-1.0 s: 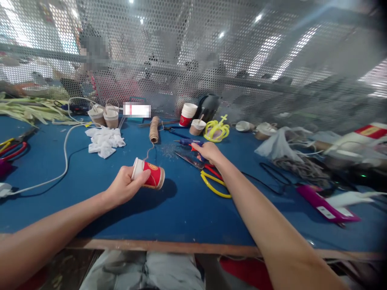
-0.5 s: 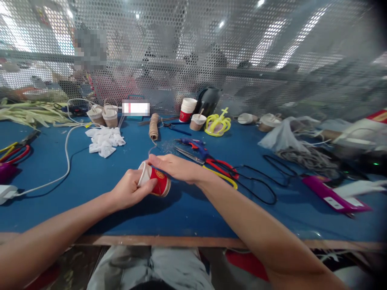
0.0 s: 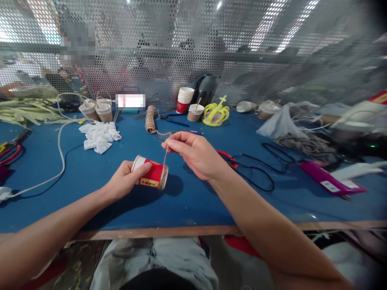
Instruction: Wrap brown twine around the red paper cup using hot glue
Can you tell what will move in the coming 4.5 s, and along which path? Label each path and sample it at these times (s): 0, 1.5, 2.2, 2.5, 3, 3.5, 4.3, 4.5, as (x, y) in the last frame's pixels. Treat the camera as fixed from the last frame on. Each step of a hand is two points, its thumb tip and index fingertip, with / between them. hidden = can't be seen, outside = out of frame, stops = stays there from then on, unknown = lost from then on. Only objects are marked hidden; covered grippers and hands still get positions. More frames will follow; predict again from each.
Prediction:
red paper cup with twine-wrapped base: (151, 173) (151, 175) (150, 175) (149, 175) (142, 163) (147, 161) (156, 175) (158, 180)
brown twine strand: (166, 151) (165, 157) (161, 152) (160, 153) (157, 144) (157, 143) (157, 150) (153, 147)
left hand: (153, 164)/(154, 177) (150, 172)/(134, 188) (147, 174)/(131, 192) (147, 173)/(132, 192) (141, 151)/(144, 161) (149, 158)/(153, 163) (162, 166)/(153, 178) (163, 167)/(152, 182)
right hand: (165, 142)/(166, 145) (164, 152)/(164, 156) (159, 159)/(160, 162) (159, 160)/(159, 163) (166, 147)/(163, 156) (161, 159)/(164, 162) (160, 151)/(152, 156) (155, 160)/(149, 163)

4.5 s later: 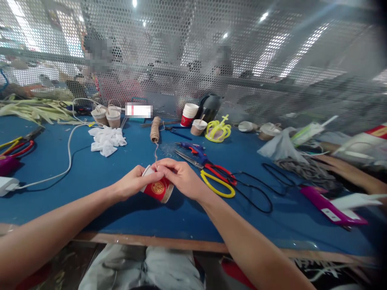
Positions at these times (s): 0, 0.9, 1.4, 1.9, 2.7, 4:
red paper cup with twine-wrapped base: (158, 187) (154, 182) (151, 171) (149, 174) stops
blue hot glue gun: (196, 151) (196, 151) (197, 137) (193, 160) (189, 169) (189, 168)
left hand: (164, 175)/(153, 189) (159, 173)/(151, 186) (155, 165)/(147, 177) (154, 166)/(144, 179) (152, 165)/(148, 177) (153, 167)/(146, 180)
right hand: (157, 167)/(151, 170) (185, 146)/(188, 145) (192, 147)/(192, 147) (185, 172)/(193, 178) (184, 180)/(196, 188) (186, 178)/(198, 189)

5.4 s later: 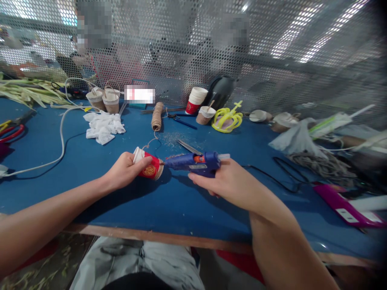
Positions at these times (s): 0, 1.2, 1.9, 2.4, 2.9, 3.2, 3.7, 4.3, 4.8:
right hand: (190, 173)/(202, 186) (189, 173)/(202, 186) (190, 174)/(193, 182) (189, 177)/(204, 188) (188, 180)/(204, 190) (190, 174)/(204, 189) (188, 171)/(199, 183) (189, 172)/(199, 183) (189, 173)/(201, 185)

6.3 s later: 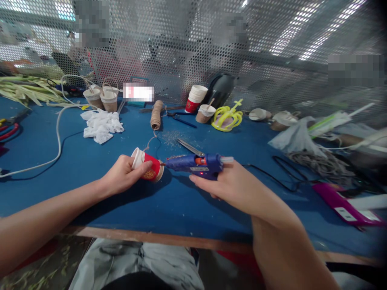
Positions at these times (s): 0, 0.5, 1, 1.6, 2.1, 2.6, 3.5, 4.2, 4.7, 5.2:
red paper cup with twine-wrapped base: (149, 167) (149, 167) (149, 166) (147, 160) (145, 158) (149, 165) (149, 173) stops
blue hot glue gun: (198, 164) (199, 165) (198, 168) (205, 148) (204, 128) (203, 137) stops
brown twine strand: (150, 141) (150, 141) (150, 141) (148, 138) (144, 136) (147, 137) (171, 153) (169, 153) (167, 153) (166, 148)
left hand: (150, 163)/(137, 177) (150, 164)/(137, 177) (149, 162)/(140, 177) (146, 157)/(129, 170) (145, 154)/(128, 169) (149, 161)/(135, 176) (153, 161)/(144, 179) (152, 166)/(138, 183) (150, 167)/(128, 183) (148, 169)/(127, 186)
right hand: (192, 174)/(194, 182) (191, 177)/(202, 186) (192, 180)/(201, 187) (194, 163)/(197, 167) (198, 131)/(199, 136) (167, 132)/(166, 147) (175, 139)/(176, 141) (169, 142)/(171, 146) (167, 148)/(167, 150) (165, 151)/(166, 153)

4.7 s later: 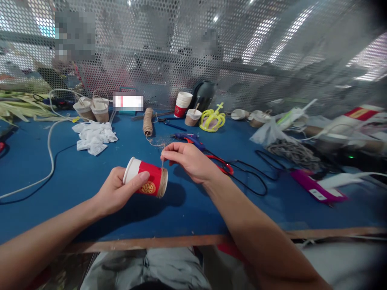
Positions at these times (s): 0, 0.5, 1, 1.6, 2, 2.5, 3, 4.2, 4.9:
red paper cup with twine-wrapped base: (147, 178) (146, 178) (145, 178) (145, 178) (144, 169) (144, 170) (152, 177) (148, 174) (143, 170)
blue hot glue gun: (193, 140) (193, 140) (193, 140) (193, 140) (193, 140) (193, 140) (193, 140) (189, 136) (186, 160)
brown twine strand: (163, 159) (161, 154) (157, 153) (155, 154) (152, 150) (152, 152) (147, 152) (142, 149) (137, 147)
left hand: (148, 174)/(128, 192) (147, 176)/(128, 195) (145, 178)/(130, 198) (144, 178)/(131, 198) (144, 173)/(141, 188) (151, 159)/(152, 165) (158, 164)/(151, 177) (151, 164)/(147, 178) (147, 157)/(142, 170)
right hand: (162, 154)/(162, 156) (160, 157)/(161, 158) (158, 163)/(158, 164) (156, 164)/(157, 166) (161, 158)/(166, 167) (160, 174)/(164, 174) (157, 150)/(147, 162) (188, 140)/(190, 138) (178, 171)/(189, 178)

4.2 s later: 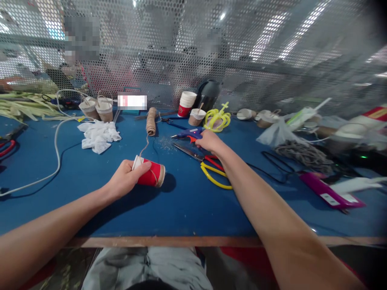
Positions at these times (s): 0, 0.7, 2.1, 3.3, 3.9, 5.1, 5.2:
blue hot glue gun: (193, 136) (188, 160) (187, 164) (187, 171) (190, 164) (188, 161) (188, 161)
left hand: (153, 163)/(149, 177) (149, 156)/(145, 169) (148, 156)/(146, 168) (149, 155)/(148, 169) (150, 157)/(149, 170) (151, 160)/(145, 175) (150, 160)/(144, 175)
right hand: (192, 140)/(194, 138) (180, 170)/(191, 177) (184, 172)/(184, 177) (184, 180)/(191, 185) (186, 174)/(189, 179) (183, 170)/(192, 179) (183, 170)/(193, 179)

